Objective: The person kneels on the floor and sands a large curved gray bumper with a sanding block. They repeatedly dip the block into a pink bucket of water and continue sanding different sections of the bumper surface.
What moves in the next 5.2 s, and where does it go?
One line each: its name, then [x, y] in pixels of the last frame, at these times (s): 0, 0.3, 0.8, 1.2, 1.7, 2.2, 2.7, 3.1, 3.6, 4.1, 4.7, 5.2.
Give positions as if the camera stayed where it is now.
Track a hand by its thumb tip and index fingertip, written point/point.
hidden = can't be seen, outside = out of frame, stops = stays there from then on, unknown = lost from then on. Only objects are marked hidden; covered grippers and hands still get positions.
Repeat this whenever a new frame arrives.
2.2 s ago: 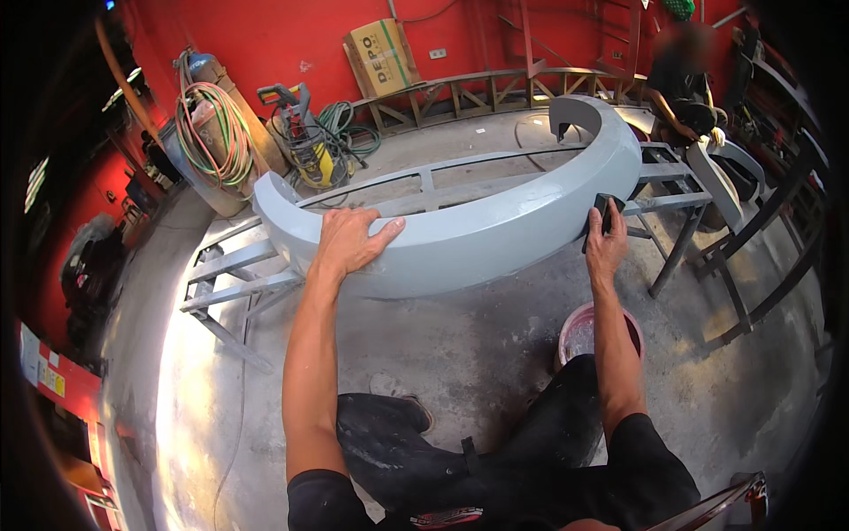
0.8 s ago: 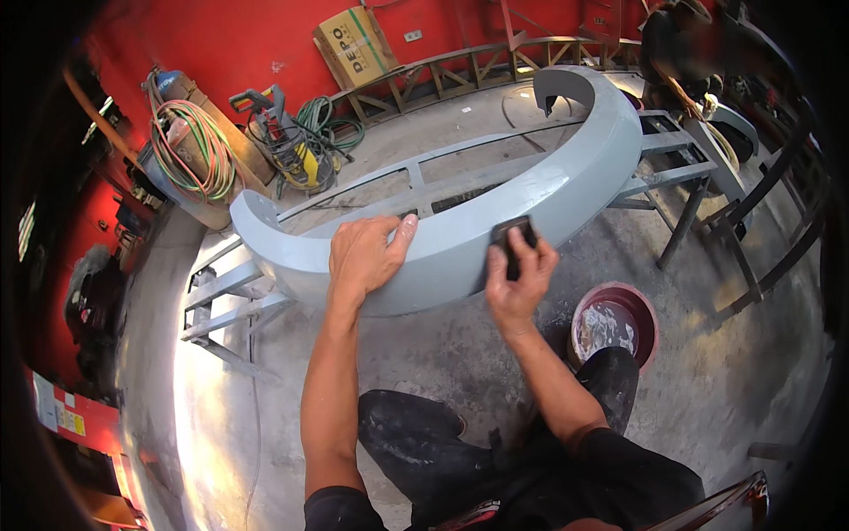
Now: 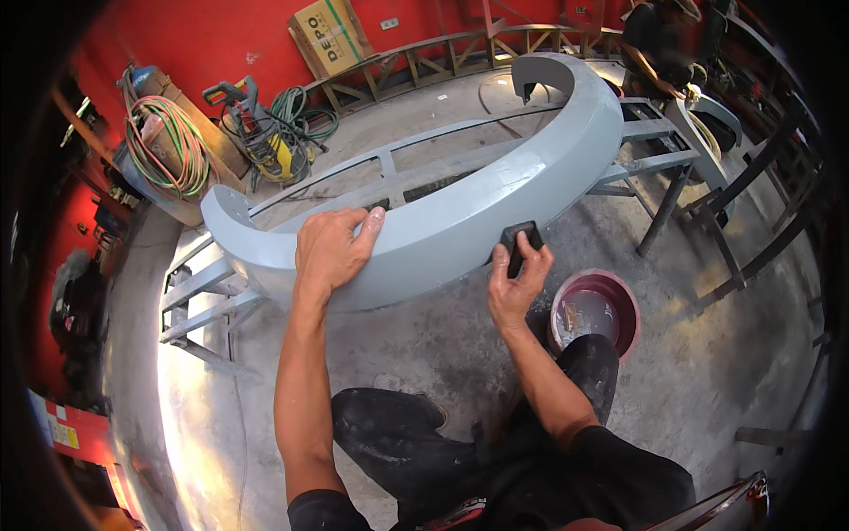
black sanding block: [521, 246] [548, 226] [439, 286] [435, 261] [396, 287] [391, 292] [385, 282] [389, 253] [364, 270] [365, 258] [397, 249] [422, 240]
left hand: [376, 213]/[363, 226] [377, 214]/[363, 229] [373, 216]/[359, 229] [376, 213]/[366, 222] [376, 209]/[368, 224] [373, 211]/[367, 221] [367, 211]/[365, 223] [366, 209]/[361, 230] [357, 207]/[350, 217] [296, 221]/[295, 223] [291, 225]/[288, 229] [293, 223]/[288, 231]
right hand: [504, 243]/[523, 229] [518, 237]/[536, 226] [443, 286]/[455, 269] [439, 271]/[434, 255] [407, 307]/[403, 303] [403, 309]/[399, 306] [398, 296]/[392, 293] [416, 271]/[393, 270] [371, 299]/[362, 292] [384, 278]/[359, 276] [412, 266]/[392, 263] [428, 260]/[412, 258]

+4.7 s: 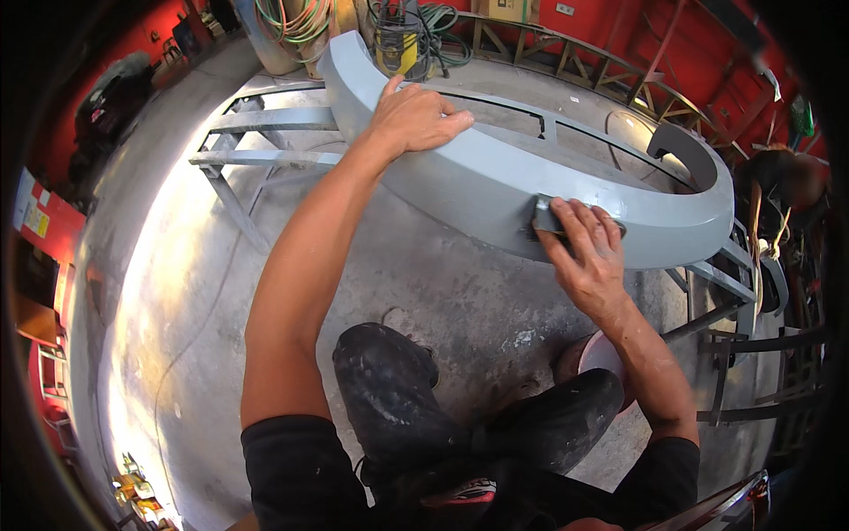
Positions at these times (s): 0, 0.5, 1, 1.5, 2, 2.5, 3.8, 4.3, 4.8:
black sanding block: [574, 220] [598, 230] [634, 249] [616, 257] [645, 271] [652, 263] [636, 381] [613, 399] [613, 400]
left hand: [474, 119]/[454, 120] [475, 119]/[451, 121] [482, 121]/[454, 124] [487, 123]/[457, 126] [489, 123]/[455, 128] [493, 124]/[456, 131] [521, 191]/[524, 148] [535, 269]/[549, 229] [612, 252]/[609, 187]
right hand: [574, 245]/[564, 229] [589, 249]/[581, 238] [606, 269]/[609, 266] [581, 270]/[579, 266] [605, 280]/[605, 280] [613, 274]/[614, 273] [634, 381]/[642, 377] [603, 402]/[612, 399] [603, 402]/[613, 399]

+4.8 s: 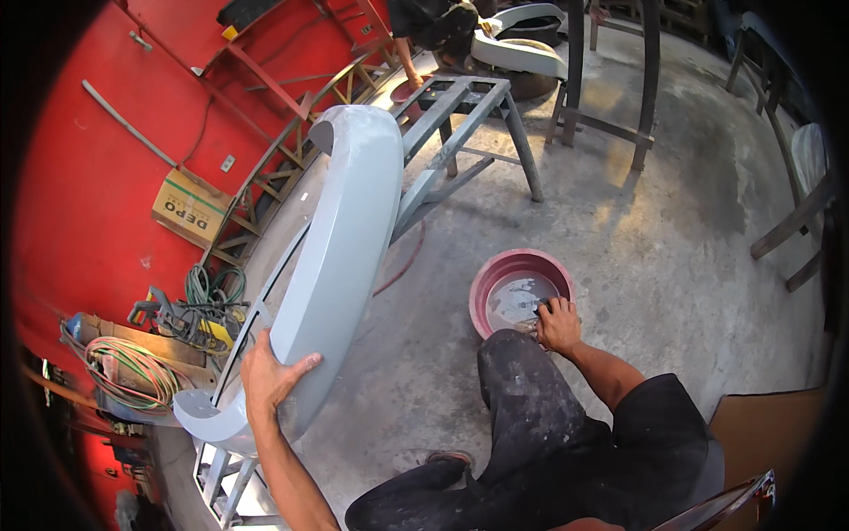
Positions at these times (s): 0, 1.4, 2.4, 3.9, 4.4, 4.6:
black sanding block: [544, 309] hidden [420, 417] [262, 454] [256, 448] [261, 443]
left hand: [314, 362]/[273, 341] [446, 415]/[425, 409] [395, 425]/[402, 417] [276, 433]/[261, 443] [270, 435]/[253, 441] [267, 438]/[253, 446]
right hand: [541, 322]/[543, 309] [540, 314]/[541, 309] [406, 402]/[408, 417] [246, 424]/[282, 402] [245, 425]/[281, 399] [238, 421]/[279, 397]

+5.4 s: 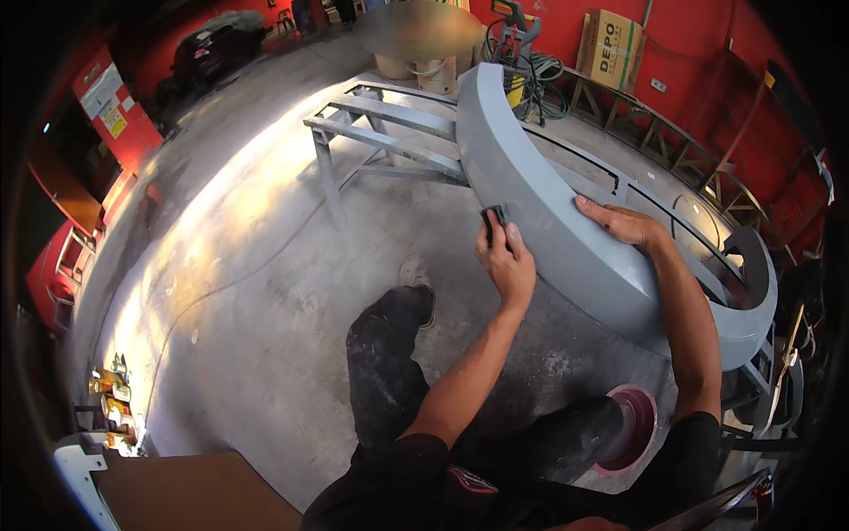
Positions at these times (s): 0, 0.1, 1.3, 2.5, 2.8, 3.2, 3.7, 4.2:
black sanding block: [495, 220] [491, 215] [516, 231] [566, 263] [597, 272] [578, 251] [544, 207] [492, 193]
left hand: [541, 257]/[522, 233] [512, 225]/[490, 207] [543, 246]/[526, 224] [558, 255]/[544, 231] [569, 248]/[560, 221] [562, 240]/[554, 214] [546, 205]/[531, 179] [546, 242]/[532, 217]

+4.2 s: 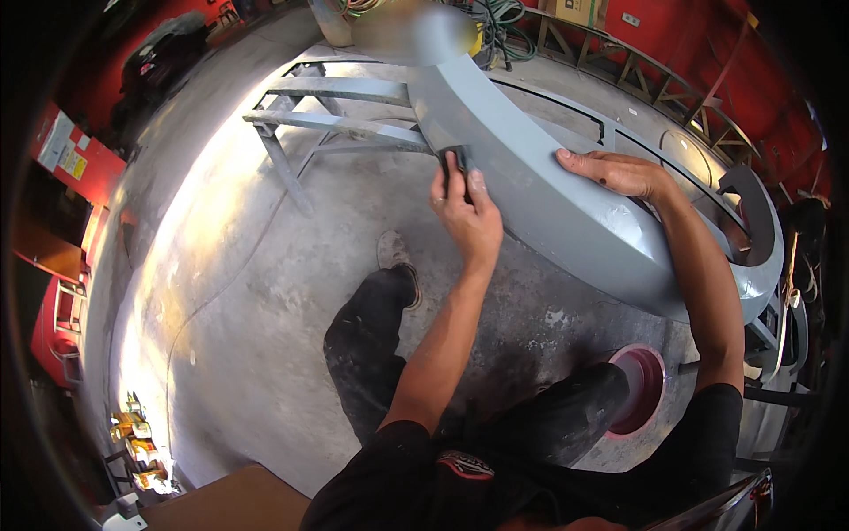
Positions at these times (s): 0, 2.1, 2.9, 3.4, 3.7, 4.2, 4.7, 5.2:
black sanding block: [455, 166] [472, 147] [422, 68] [424, 94] [576, 262] [532, 241] [473, 196] [462, 191]
left hand: [529, 216]/[508, 189] [501, 166]/[480, 139] [439, 81]/[427, 69] [438, 107]/[425, 97] [562, 261]/[567, 239] [538, 260]/[562, 259] [498, 238]/[515, 233] [459, 214]/[484, 205]

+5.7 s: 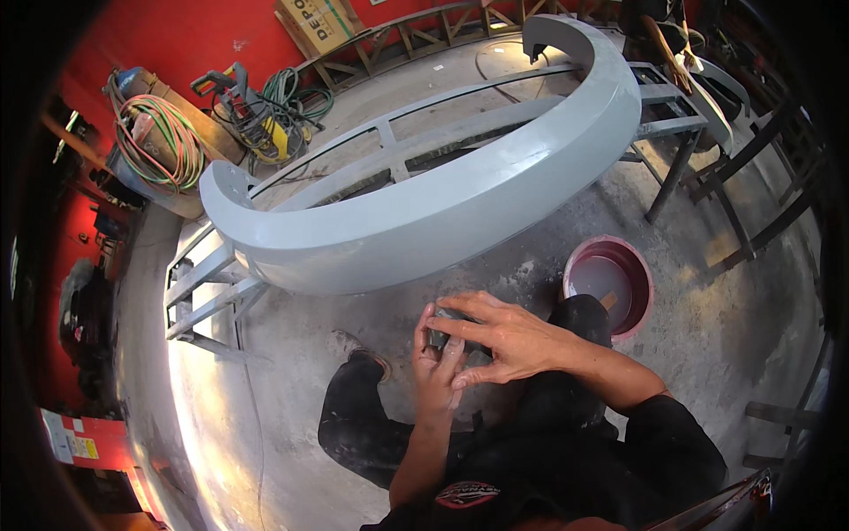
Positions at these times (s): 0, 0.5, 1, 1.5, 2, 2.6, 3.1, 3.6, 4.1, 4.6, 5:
black sanding block: [440, 332] [645, 279] [598, 297] [601, 296] [587, 296] [582, 294] [606, 274] [593, 294] [613, 295] [613, 295] hidden
thin dark sandpaper piece: hidden hidden hidden hidden hidden hidden hidden hidden [626, 275] [622, 126] [611, 62]
left hand: [452, 336]/[436, 308] [404, 293]/[416, 281] [351, 299]/[363, 279] [370, 296]/[372, 289] [358, 264]/[337, 244] [443, 213]/[432, 174] [599, 87]/[577, 59] [612, 74]/[580, 43] [610, 62]/[584, 46] [624, 70]/[590, 48] [613, 74]/[585, 51]
right hand: [459, 366]/[438, 314] [644, 279]/[654, 262] [599, 298]/[605, 284] [609, 300]/[619, 282] [580, 323]/[592, 295] [579, 290]/[588, 290] [595, 290]/[599, 290] [580, 304]/[585, 306] [631, 274]/[631, 270] [609, 124]/[629, 118] [611, 63]/[617, 72]

